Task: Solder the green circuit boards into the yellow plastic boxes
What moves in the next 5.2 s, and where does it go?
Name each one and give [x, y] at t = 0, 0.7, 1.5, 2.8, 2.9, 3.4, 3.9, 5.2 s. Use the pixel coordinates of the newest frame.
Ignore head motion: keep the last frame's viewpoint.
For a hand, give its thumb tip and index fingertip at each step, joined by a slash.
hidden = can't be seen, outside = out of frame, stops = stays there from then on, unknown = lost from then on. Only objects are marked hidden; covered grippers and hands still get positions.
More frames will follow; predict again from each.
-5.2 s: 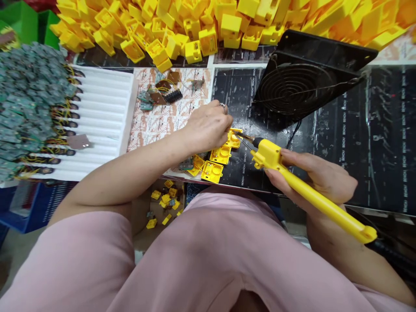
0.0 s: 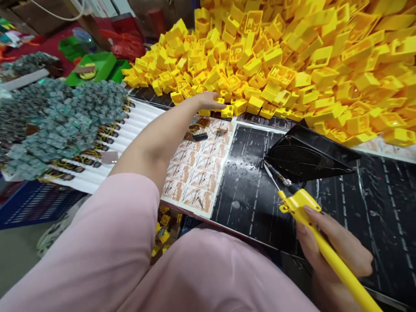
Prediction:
yellow soldering gun: [312, 224] [320, 230] [256, 212] [254, 202] [260, 202] [260, 202] [277, 205] hidden
yellow plastic box: hidden [237, 182] [216, 194] [194, 184] [190, 188] [219, 197] stops
yellow plastic box: hidden hidden [240, 218] [234, 205] [238, 205] [236, 205] [237, 208] [237, 208]
left hand: [225, 109]/[221, 98] [234, 192]/[238, 172] [207, 186]/[212, 174] [187, 197]/[200, 179] [187, 195]/[199, 180] [215, 204]/[217, 184] [208, 136]/[214, 132] [205, 180]/[207, 175]
right hand: [298, 215]/[310, 210] [290, 228]/[299, 214] [242, 213]/[239, 204] [241, 217]/[240, 204] [242, 213]/[241, 203] [244, 217]/[243, 203] [254, 216]/[258, 205] unknown

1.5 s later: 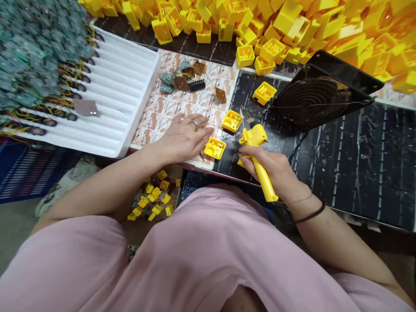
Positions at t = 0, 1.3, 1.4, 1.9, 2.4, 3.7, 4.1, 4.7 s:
yellow soldering gun: [258, 156] [255, 150] [262, 149] [261, 149] [279, 148] hidden hidden [279, 180]
yellow plastic box: [215, 148] [191, 138] [187, 143] [219, 151] [222, 148] stops
yellow plastic box: [242, 161] [235, 153] [239, 152] stops
green circuit board with wires: hidden hidden hidden hidden hidden [200, 132] [200, 143] hidden
left hand: [205, 138]/[210, 129] [185, 152]/[197, 135] [184, 151]/[195, 137] [214, 158]/[215, 140] [203, 84]/[209, 80] [203, 135]/[204, 132] [210, 145]/[211, 146] [211, 151]/[210, 153]
right hand: [243, 159]/[240, 151] [241, 167]/[241, 152] [242, 163]/[242, 151] [244, 166]/[244, 151] [254, 164]/[261, 148] unknown

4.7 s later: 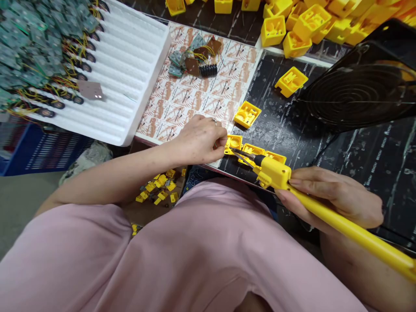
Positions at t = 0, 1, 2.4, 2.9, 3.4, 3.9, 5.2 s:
yellow soldering gun: [296, 192] [308, 188] hidden [292, 189] [308, 189] [304, 187] [293, 189]
green circuit board with wires: hidden hidden [210, 149] [212, 147] [213, 144] [215, 141] hidden
left hand: [220, 147]/[218, 148] [220, 145]/[215, 146] [219, 136]/[221, 138] [223, 135]/[220, 136] [222, 134]/[219, 137] [222, 139]/[223, 139] [221, 145]/[218, 147]
right hand: [280, 193]/[281, 187] [306, 189]/[302, 181] unknown

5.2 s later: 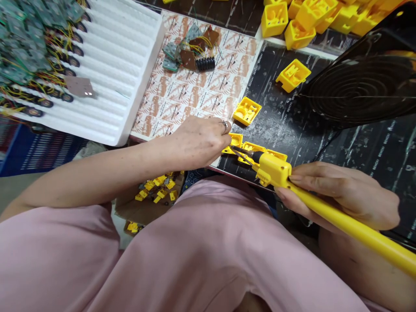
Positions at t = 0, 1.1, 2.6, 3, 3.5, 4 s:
yellow soldering gun: [296, 190] [338, 186] [340, 188] [347, 177] [284, 190] [273, 189]
yellow plastic box: [234, 143] [234, 143] [221, 140] stops
left hand: [220, 143]/[217, 145] [219, 106]/[219, 106] [211, 139]/[212, 140] [207, 139]/[210, 141] [207, 141]/[208, 143] [209, 143]/[207, 142]
right hand: [286, 195]/[282, 187] [295, 177]/[335, 158] [309, 184]/[381, 146] [413, 180]/[359, 152] [261, 182]/[276, 184] [251, 180]/[263, 185]

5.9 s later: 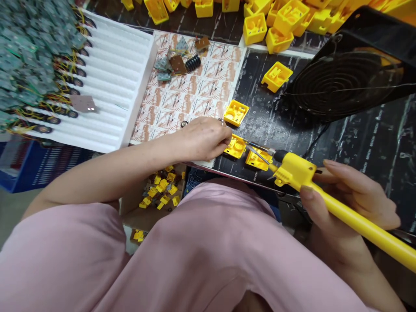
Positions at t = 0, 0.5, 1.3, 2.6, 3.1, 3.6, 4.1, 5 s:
yellow soldering gun: [315, 191] [288, 195] [308, 195] [317, 185] [295, 187] [298, 188] [308, 185] [292, 186]
left hand: [222, 142]/[218, 146] [223, 142]/[217, 144] [223, 142]/[218, 143] [228, 136]/[227, 138] [227, 138]/[224, 140] stops
right hand: [289, 183]/[323, 164] [263, 188]/[281, 193] [284, 187]/[296, 194] [290, 175]/[320, 156] [273, 177]/[284, 184] [276, 181]/[289, 187] [286, 175]/[309, 158] [270, 180]/[283, 165]

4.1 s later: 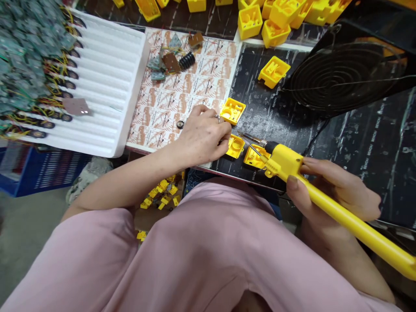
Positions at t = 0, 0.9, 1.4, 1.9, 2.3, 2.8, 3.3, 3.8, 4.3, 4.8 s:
yellow soldering gun: [307, 185] [290, 187] [313, 188] [342, 189] [323, 173] [288, 154] [283, 145] [263, 143] [263, 143] [317, 178]
yellow plastic box: hidden hidden hidden [211, 143] [145, 181] hidden hidden hidden hidden hidden
yellow plastic box: [235, 146] [235, 146] [235, 146] [235, 146] [173, 172] hidden hidden hidden hidden hidden
yellow plastic box: [232, 111] [232, 111] [232, 111] [232, 111] [232, 111] [239, 110] [231, 143] [234, 150] stops
green circuit board with wires: hidden hidden hidden hidden hidden hidden hidden hidden [174, 55] [206, 141]
left hand: [224, 138]/[221, 140] [223, 138]/[221, 140] [223, 137]/[220, 138] [218, 147]/[225, 114] [158, 187]/[170, 172] [242, 120]/[238, 102] [231, 157]/[234, 135] [206, 42]/[211, 33] [193, 18]/[187, 33] [216, 143]/[218, 145]
right hand: [284, 174]/[308, 157] [268, 180]/[280, 166] unknown

